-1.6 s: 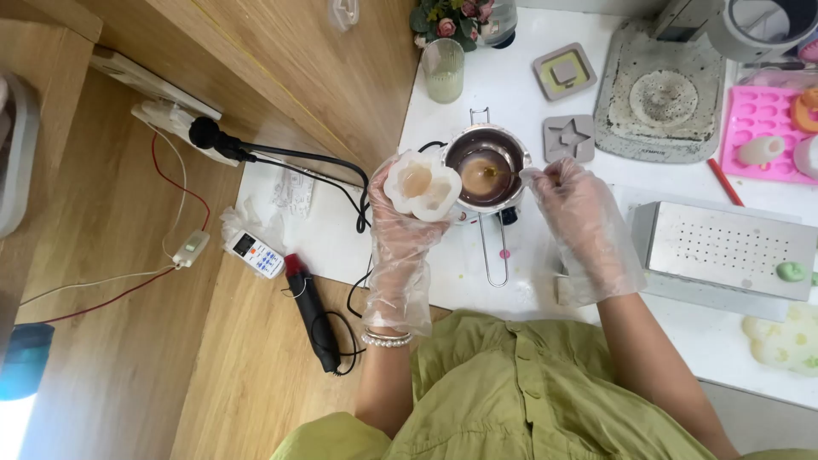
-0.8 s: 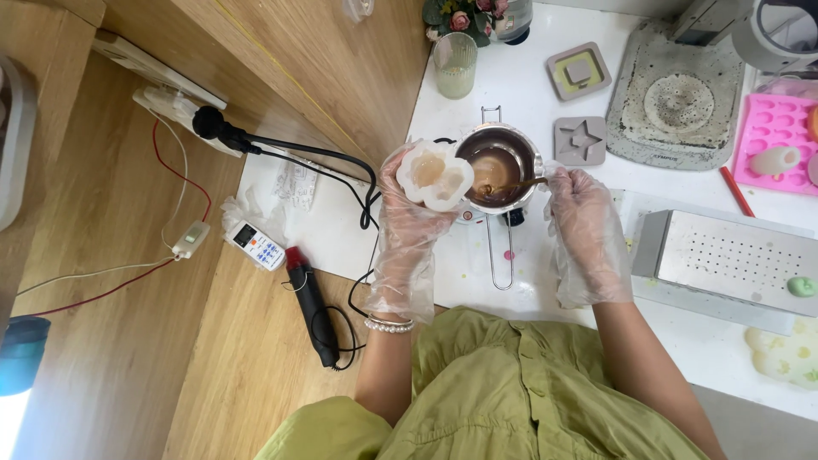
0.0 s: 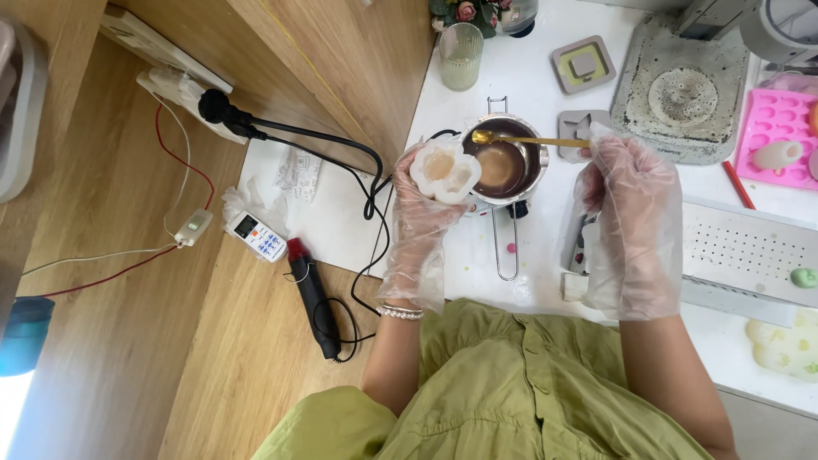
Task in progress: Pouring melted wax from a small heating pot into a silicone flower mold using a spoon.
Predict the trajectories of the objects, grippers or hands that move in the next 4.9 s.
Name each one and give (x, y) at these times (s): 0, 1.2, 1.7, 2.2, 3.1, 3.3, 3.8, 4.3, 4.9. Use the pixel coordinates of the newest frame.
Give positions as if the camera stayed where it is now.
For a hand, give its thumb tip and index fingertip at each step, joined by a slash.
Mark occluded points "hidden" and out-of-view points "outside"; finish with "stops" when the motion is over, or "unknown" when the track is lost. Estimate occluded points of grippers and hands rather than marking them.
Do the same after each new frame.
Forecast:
small gold spoon: (533, 141) (517, 176) (528, 146) (517, 151) (511, 175) (524, 167) (493, 163) (520, 159) (523, 164)
right hand: (604, 137)/(586, 157) (561, 167)/(552, 184) (599, 139)/(583, 159) (582, 158)/(563, 178) (560, 168)/(550, 183) (579, 164)/(567, 179) (551, 170)/(542, 198) (560, 159)/(546, 174) (572, 161)/(562, 178)

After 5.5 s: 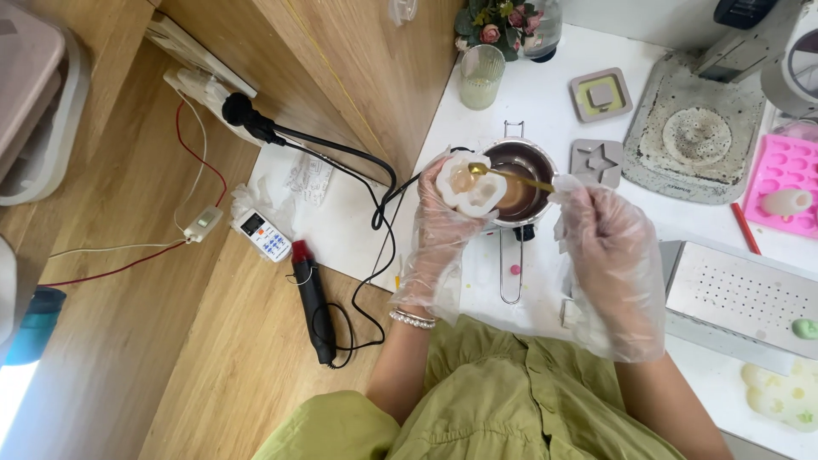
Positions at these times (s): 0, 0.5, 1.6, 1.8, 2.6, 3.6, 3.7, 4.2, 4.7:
white silicone flower mold: (470, 184) (452, 183) (459, 179) (468, 181) (447, 187) (471, 188) (471, 189) (454, 187) (446, 189)
small gold spoon: (514, 178) (534, 190) (522, 166) (510, 178) (526, 195) (511, 185) (519, 182) (529, 198) (527, 193)
left hand: (502, 212)/(451, 159) (482, 211)/(431, 161) (491, 204)/(439, 156) (501, 204)/(449, 152) (477, 213)/(427, 164) (502, 210)/(451, 161) (501, 214)/(449, 164) (491, 212)/(434, 163) (474, 213)/(424, 166)
right hand: (570, 195)/(551, 206) (576, 187)/(567, 210) (593, 165)/(573, 186) (569, 184)/(550, 203) (567, 190)/(555, 210) (567, 191)/(557, 224) (580, 192)/(562, 214) (571, 192)/(560, 214) (580, 194)/(568, 206)

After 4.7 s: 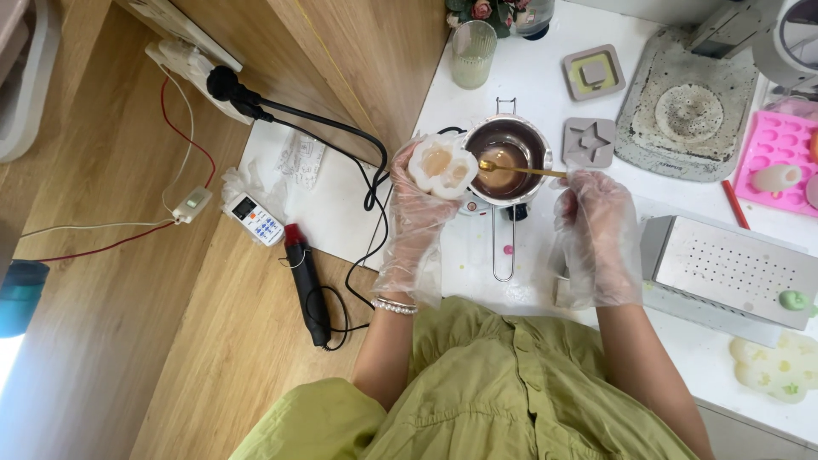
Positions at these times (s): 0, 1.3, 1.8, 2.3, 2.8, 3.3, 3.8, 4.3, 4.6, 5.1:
small gold spoon: (524, 170) (521, 173) (538, 160) (503, 156) (531, 165) (528, 169) (498, 163) (546, 151) (526, 169) (542, 146)
left hand: (471, 190)/(420, 142) (473, 186)/(425, 137) (474, 188)/(425, 142) (487, 187)/(432, 134) (472, 187)/(423, 139) (472, 191)/(420, 144) (489, 190)/(434, 136) (485, 186)/(430, 136) (477, 185)/(426, 138) (478, 184)/(427, 138)
right hand: (577, 171)/(565, 183) (562, 167)/(550, 182) (595, 162)/(585, 174) (562, 168)/(553, 197) (570, 164)/(558, 178) (586, 168)/(578, 179) (555, 173)/(542, 199) (597, 155)/(579, 171) (569, 165)/(558, 185) (607, 151)/(590, 167)

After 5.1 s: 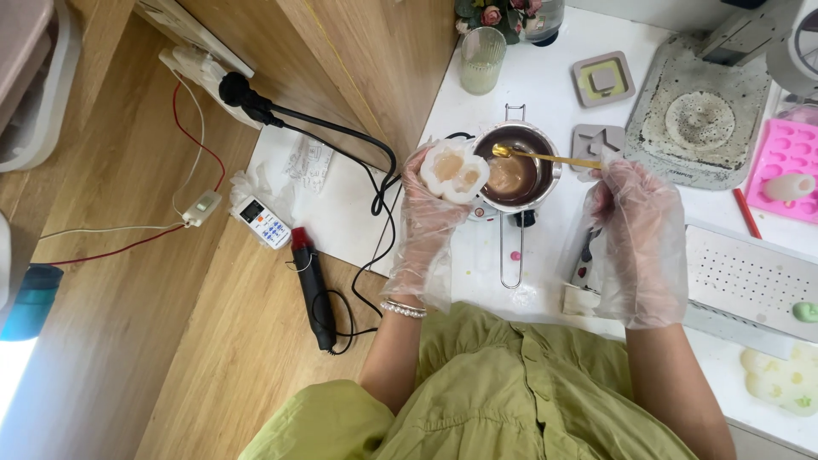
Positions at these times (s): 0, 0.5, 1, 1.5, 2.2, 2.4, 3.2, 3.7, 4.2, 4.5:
small gold spoon: (547, 157) (521, 167) (535, 172) (538, 169) (554, 156) (544, 174) (548, 160) (522, 167) (535, 178) (523, 184)
left hand: (482, 193)/(431, 148) (501, 195)/(445, 144) (490, 197)/(435, 148) (475, 198)/(427, 151) (493, 196)/(439, 145) (489, 195)/(435, 147) (479, 192)/(423, 148) (502, 197)/(447, 145) (481, 196)/(429, 148) (480, 195)/(425, 147)
right hand: (612, 162)/(596, 178) (583, 173)/(564, 194) (580, 173)/(569, 186) (597, 170)/(582, 179) (616, 172)/(596, 182) (594, 175)/(577, 196) (615, 160)/(598, 177) (578, 174)/(571, 212) (580, 174)/(570, 187) (576, 179)/(566, 190)

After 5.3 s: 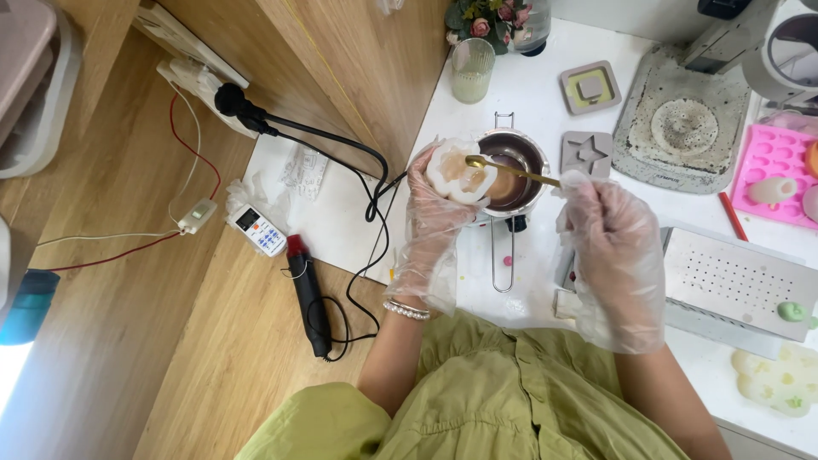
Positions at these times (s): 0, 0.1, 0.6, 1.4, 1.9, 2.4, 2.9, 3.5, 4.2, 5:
white silicone flower mold: (461, 172) (460, 172) (444, 172) (455, 169) (448, 168) (439, 168) (459, 171) (461, 168) (442, 169) (460, 169)
small gold spoon: (515, 171) (536, 165) (510, 188) (496, 171) (532, 166) (513, 182) (515, 164) (549, 150) (519, 185) (502, 159)
left hand: (494, 199)/(440, 147) (492, 200)/(437, 149) (474, 198)/(420, 152) (489, 197)/(434, 144) (481, 196)/(425, 147) (473, 193)/(414, 148) (492, 198)/(435, 148) (494, 193)/(435, 146) (477, 192)/(417, 149) (492, 198)/(439, 145)
right hand: (574, 188)/(559, 214) (596, 180)/(579, 192) (553, 182)/(541, 198) (547, 182)/(533, 209) (579, 170)/(563, 186) (563, 178)/(552, 192) (582, 166)/(564, 182) (607, 164)/(586, 176) (569, 184)/(564, 191) (550, 177)/(537, 192)

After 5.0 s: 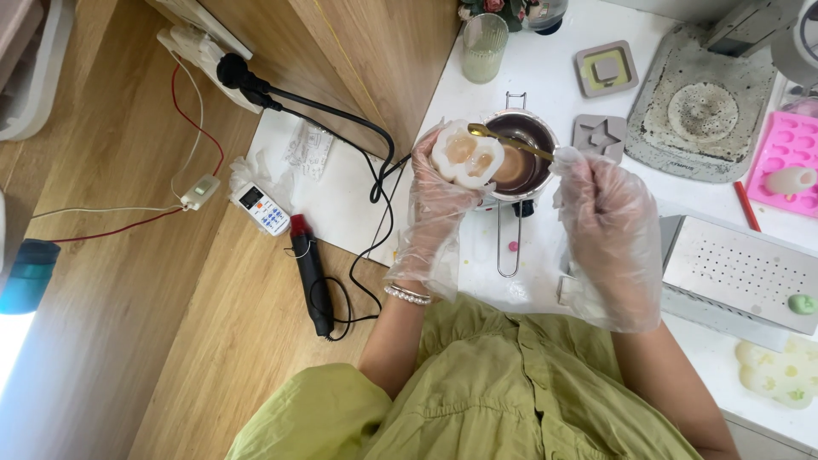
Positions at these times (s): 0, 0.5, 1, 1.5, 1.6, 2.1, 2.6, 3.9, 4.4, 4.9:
white silicone flower mold: (468, 155) (449, 152) (448, 152) (465, 151) (466, 150) (453, 149) stops
small gold spoon: (513, 143) (534, 169) (544, 148) (502, 148) (508, 143) (540, 162) (527, 168) (538, 157) (519, 172) (536, 128)
left hand: (501, 184)/(446, 129) (485, 178)/(421, 133) (484, 176)/(421, 131) (497, 179)/(440, 130) (498, 180)/(441, 128) (487, 175)/(427, 129) stops
right hand: (562, 162)/(548, 178) (573, 171)/(562, 188) (601, 148)/(586, 171) (557, 162)/(543, 180) (566, 159)/(557, 196) (584, 164)/(572, 180) (580, 167)/(573, 178) (582, 154)/(571, 175) (567, 169)/(557, 185) (608, 127)/(590, 149)

